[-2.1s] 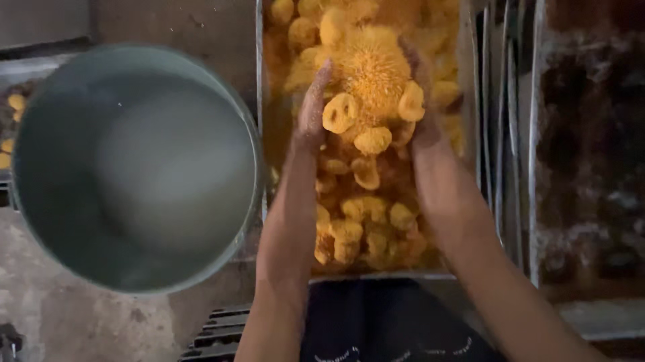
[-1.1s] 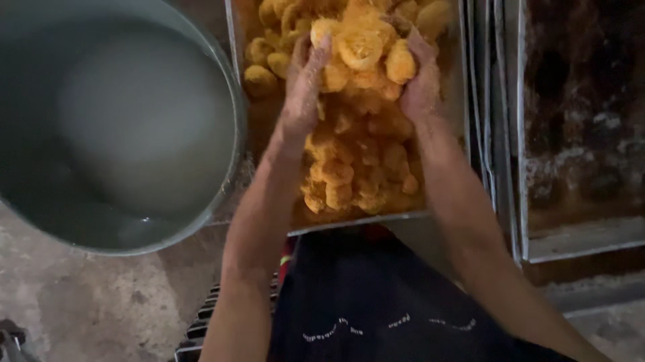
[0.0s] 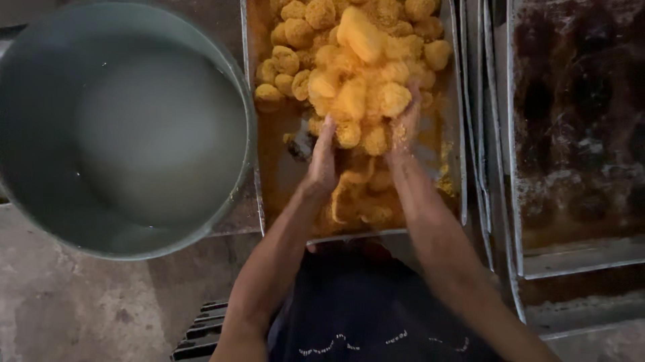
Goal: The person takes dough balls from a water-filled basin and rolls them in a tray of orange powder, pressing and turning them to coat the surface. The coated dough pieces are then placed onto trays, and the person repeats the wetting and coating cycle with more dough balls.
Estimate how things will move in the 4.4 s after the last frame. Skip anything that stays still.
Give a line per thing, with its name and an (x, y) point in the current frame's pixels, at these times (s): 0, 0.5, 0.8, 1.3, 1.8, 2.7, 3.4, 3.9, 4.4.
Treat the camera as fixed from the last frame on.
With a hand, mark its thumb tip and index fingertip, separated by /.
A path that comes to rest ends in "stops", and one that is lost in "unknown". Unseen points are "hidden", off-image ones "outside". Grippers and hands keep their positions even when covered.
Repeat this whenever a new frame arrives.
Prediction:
heap of orange-coated dough balls: (358, 85) (351, 102) (351, 70) (352, 99) (352, 135) (348, 78) (362, 97) (364, 136) (354, 133)
left hand: (332, 121)/(351, 115) (292, 92)/(253, 83) (299, 47)/(280, 38) (296, 109)/(317, 55) (341, 169)/(287, 141) (297, 131)/(263, 118) (321, 74)/(330, 54) (349, 170)/(310, 134) (311, 122)/(278, 100)
right hand: (421, 71)/(391, 55) (462, 107)/(459, 96) (423, 45)/(401, 49) (376, 84)/(378, 63) (439, 143)/(431, 135) unknown

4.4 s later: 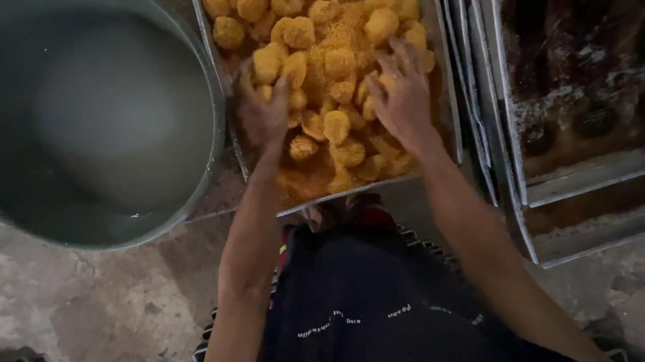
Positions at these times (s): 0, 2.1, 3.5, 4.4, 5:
handful of orange-coated dough balls: hidden (606, 51) (593, 46) stops
handful of orange-coated dough balls: hidden hidden hidden (431, 128) (445, 97)
left hand: (284, 80)/(245, 62) (485, 67)/(463, 0) (320, 81)/(366, 64) (317, 28)/outside (259, 44)/(255, 39)

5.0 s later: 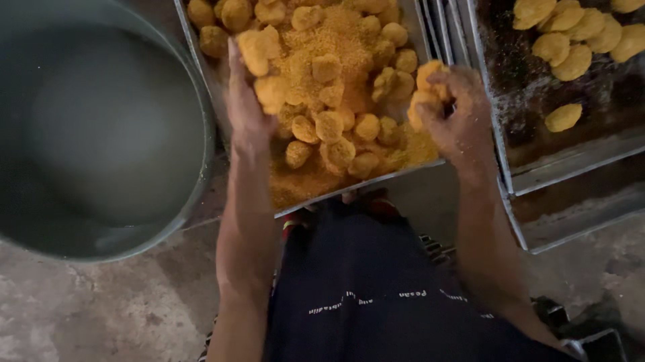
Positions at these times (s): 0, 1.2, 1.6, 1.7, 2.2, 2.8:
left hand: (247, 51)/(243, 46) (477, 85)/(457, 18) (275, 72)/(235, 61) (281, 76)/(243, 67) (253, 87)/(249, 76) (382, 52)/(411, 49)
right hand: (419, 106)/(426, 81) (567, 9)/outside (369, 101)/(367, 93) (321, 134)/(334, 108) (390, 139)/(371, 106) (418, 107)/(430, 72)

